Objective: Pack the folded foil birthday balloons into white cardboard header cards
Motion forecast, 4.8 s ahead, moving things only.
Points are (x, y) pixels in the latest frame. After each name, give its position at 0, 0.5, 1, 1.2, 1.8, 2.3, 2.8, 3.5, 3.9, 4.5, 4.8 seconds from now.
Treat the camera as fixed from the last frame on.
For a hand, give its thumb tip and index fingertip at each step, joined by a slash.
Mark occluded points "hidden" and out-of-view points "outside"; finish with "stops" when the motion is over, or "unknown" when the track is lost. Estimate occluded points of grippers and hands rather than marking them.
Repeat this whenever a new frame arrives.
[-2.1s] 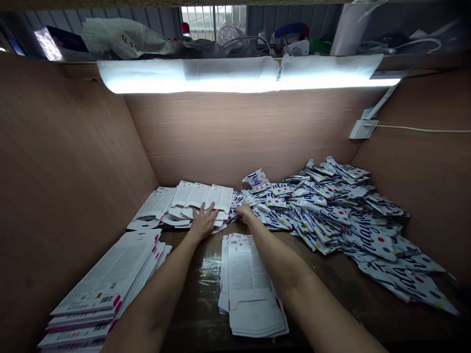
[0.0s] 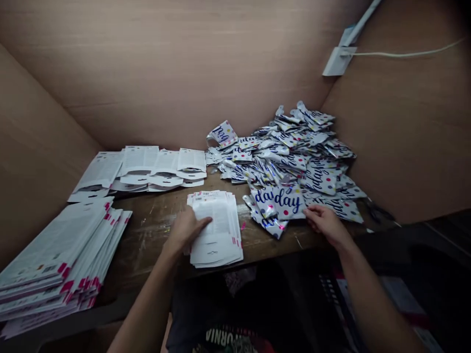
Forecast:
white cardboard header card: (213, 227) (218, 233) (219, 242) (211, 236) (217, 221) (203, 222) (204, 219) (193, 174) (186, 162) (195, 165) (195, 165)
white cardboard header card: hidden hidden hidden (237, 230) (237, 230) (237, 230) (237, 230) (213, 230) (191, 231) (207, 224) (203, 219)
folded foil birthday balloon: (289, 203) (300, 211) (300, 211) (295, 210) (251, 288) (223, 262) (215, 250) hidden hidden hidden hidden
left hand: (207, 217)/(192, 212) (190, 215)/(190, 221) (190, 240)/(231, 223) (183, 232)/(222, 212) (200, 213)/(228, 202) (193, 221)/(218, 208) (193, 226)/(216, 215) (203, 223)/(190, 214) (173, 220)/(170, 215) (180, 220)/(215, 211) (177, 215)/(213, 201)
right hand: (302, 209)/(305, 211) (246, 254)/(246, 233) (252, 265)/(246, 267) (289, 226)/(289, 205) (266, 278)/(248, 263) (235, 264)/(219, 247) (221, 257)/(212, 250) (198, 189)/(201, 186) (190, 178)/(193, 175) (226, 240)/(225, 243) (265, 219)/(262, 202)

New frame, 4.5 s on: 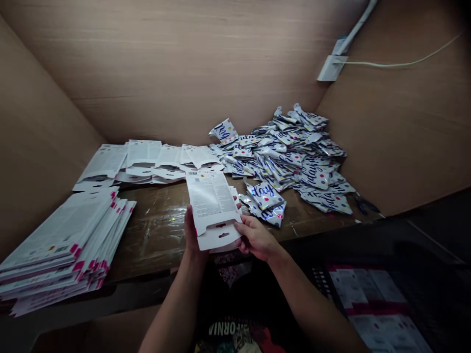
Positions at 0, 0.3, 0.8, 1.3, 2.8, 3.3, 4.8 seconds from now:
white cardboard header card: (213, 209) (208, 204) (206, 199) (213, 198) (198, 155) stops
white cardboard header card: (235, 199) (235, 199) (235, 199) (235, 199) (212, 214) (206, 205) (215, 197)
folded foil birthday balloon: (263, 195) (262, 195) (248, 222) (224, 228) hidden hidden hidden
folded foil birthday balloon: (272, 214) (272, 214) (272, 214) (272, 214) (272, 214) (263, 204) (229, 229)
left hand: (190, 203)/(220, 198) (188, 198)/(218, 189) (188, 194)/(213, 186) (197, 197)/(225, 193) (190, 204)/(199, 204) (185, 204)/(216, 194) (205, 201)/(226, 194)
right hand: (231, 222)/(229, 227) (265, 208)/(263, 193) (262, 220)/(251, 218) (228, 232)/(218, 224) (228, 229)/(224, 219) (258, 219)/(261, 200) (246, 236)/(236, 229)

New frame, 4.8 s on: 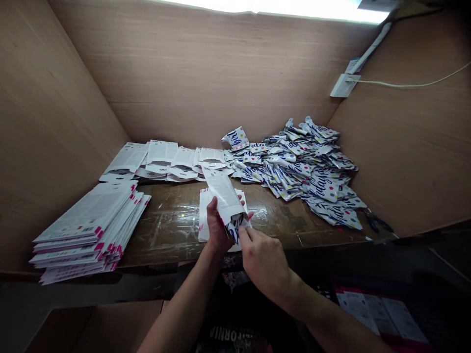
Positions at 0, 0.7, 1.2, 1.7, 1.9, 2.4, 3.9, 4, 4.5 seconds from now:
white cardboard header card: (224, 197) (223, 159) (208, 157) stops
white cardboard header card: (205, 216) (205, 216) (205, 219) (227, 214) (234, 213) (239, 206) (232, 203) (233, 203) (215, 205)
folded foil birthday balloon: hidden hidden hidden hidden hidden hidden (267, 236) (257, 234) (232, 224)
left hand: (217, 198)/(236, 194) (230, 209)/(209, 195) (209, 214)/(201, 211) (208, 201)/(205, 208) (214, 201)/(209, 209) (221, 201)/(215, 197) (217, 191)/(242, 192) (219, 191)/(243, 193) (203, 197)/(233, 198)
right hand: (252, 236)/(243, 229) (221, 175)/(223, 180) (228, 199)/(227, 198) (243, 226)/(244, 211) (250, 220)/(249, 210) (258, 212)/(252, 213) (286, 252)/(269, 231) (271, 253)/(253, 234) (222, 254)/(225, 228)

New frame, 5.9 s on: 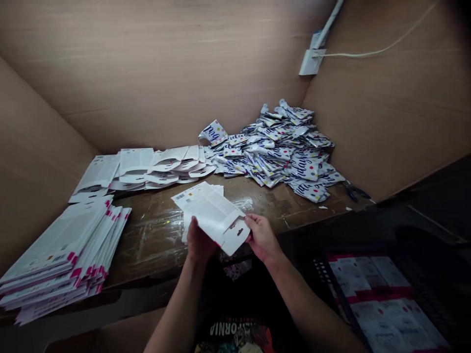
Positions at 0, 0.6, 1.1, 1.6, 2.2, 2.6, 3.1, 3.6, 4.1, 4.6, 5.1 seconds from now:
white cardboard header card: (213, 216) (203, 212) (214, 207) (197, 207) (209, 208) (214, 205) (214, 204) (176, 155) (180, 155) stops
white cardboard header card: hidden hidden hidden hidden hidden (186, 220) (186, 220) (202, 216) (200, 212) (206, 207) (194, 206)
folded foil birthday balloon: (309, 190) (292, 199) (276, 231) (267, 237) (257, 245) (222, 237) hidden hidden hidden hidden hidden
left hand: (195, 213)/(210, 203) (179, 203)/(215, 190) (188, 196)/(221, 189) (168, 198)/(200, 189) (179, 199)/(211, 191) (193, 198)/(221, 194) (182, 204)/(212, 201) (192, 217)/(185, 212) (180, 209)/(181, 215) (188, 206)/(215, 194) (172, 205)/(199, 191)
right hand: (240, 216)/(239, 221) (297, 211)/(298, 209) (280, 239)/(275, 233) unknown

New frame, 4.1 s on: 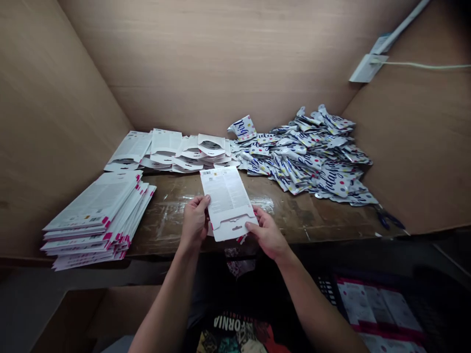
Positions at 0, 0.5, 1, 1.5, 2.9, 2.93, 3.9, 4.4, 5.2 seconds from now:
white cardboard header card: (228, 202) (235, 198) (221, 196) (232, 192) (188, 141) stops
white cardboard header card: hidden hidden hidden (213, 210) (220, 206) (218, 204) (224, 194) (230, 190) (222, 191)
folded foil birthday balloon: hidden hidden (271, 221) (261, 231) hidden hidden hidden hidden hidden
folded foil birthday balloon: hidden hidden (279, 196) (279, 196) (279, 196) (279, 196) (269, 200) (258, 233) (231, 229)
left hand: (212, 195)/(211, 202) (225, 194)/(247, 188) (208, 189)/(231, 181) (228, 192)/(246, 186) (206, 199)/(204, 203) (205, 198)/(204, 202) (206, 184)/(234, 179) (221, 184)/(243, 181) (206, 186)/(236, 184)
right hand: (245, 221)/(245, 207) (275, 205)/(274, 209) (277, 237)/(274, 219) (275, 242)/(259, 223) (233, 195)/(233, 191) (239, 199)/(239, 193) (269, 223)/(269, 199) (281, 244)/(262, 225) (233, 240)/(218, 223)

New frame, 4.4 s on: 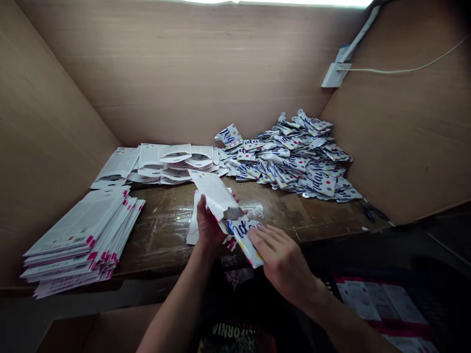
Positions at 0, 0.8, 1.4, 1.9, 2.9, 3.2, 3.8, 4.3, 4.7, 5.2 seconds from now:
white cardboard header card: (216, 198) (210, 200) (205, 194) (164, 156) (164, 156) (164, 156) (164, 156) (164, 156) (164, 156) hidden
white cardboard header card: (194, 221) (194, 221) (194, 221) (207, 218) (217, 203) (212, 204) (203, 205) (215, 200) (209, 202) (176, 154)
white cardboard header card: hidden hidden hidden hidden hidden hidden (193, 228) (193, 228) (193, 228) (210, 226)
folded foil birthday balloon: (245, 239) (219, 237) hidden hidden hidden hidden hidden hidden hidden hidden
folded foil birthday balloon: hidden hidden hidden hidden (285, 176) (274, 194) (259, 237) (230, 243) hidden hidden
folded foil birthday balloon: hidden hidden hidden hidden hidden (265, 197) (274, 211) stops
left hand: (204, 194)/(227, 189) (190, 197)/(221, 192) (181, 200)/(211, 194) (198, 214)/(194, 212) (194, 198)/(229, 190) (191, 199)/(223, 190) (180, 199)/(209, 189) (204, 200)/(230, 194) (187, 204)/(219, 197) (202, 216)/(195, 210)
right hand: (265, 248)/(244, 230) (219, 248)/(203, 233) (198, 237)/(194, 215) (184, 183)/(183, 173) (279, 184)/(285, 180) (279, 207)/(276, 208) (273, 248)/(256, 239) (229, 249)/(213, 233) (206, 257)/(202, 231) (164, 186)/(163, 175)

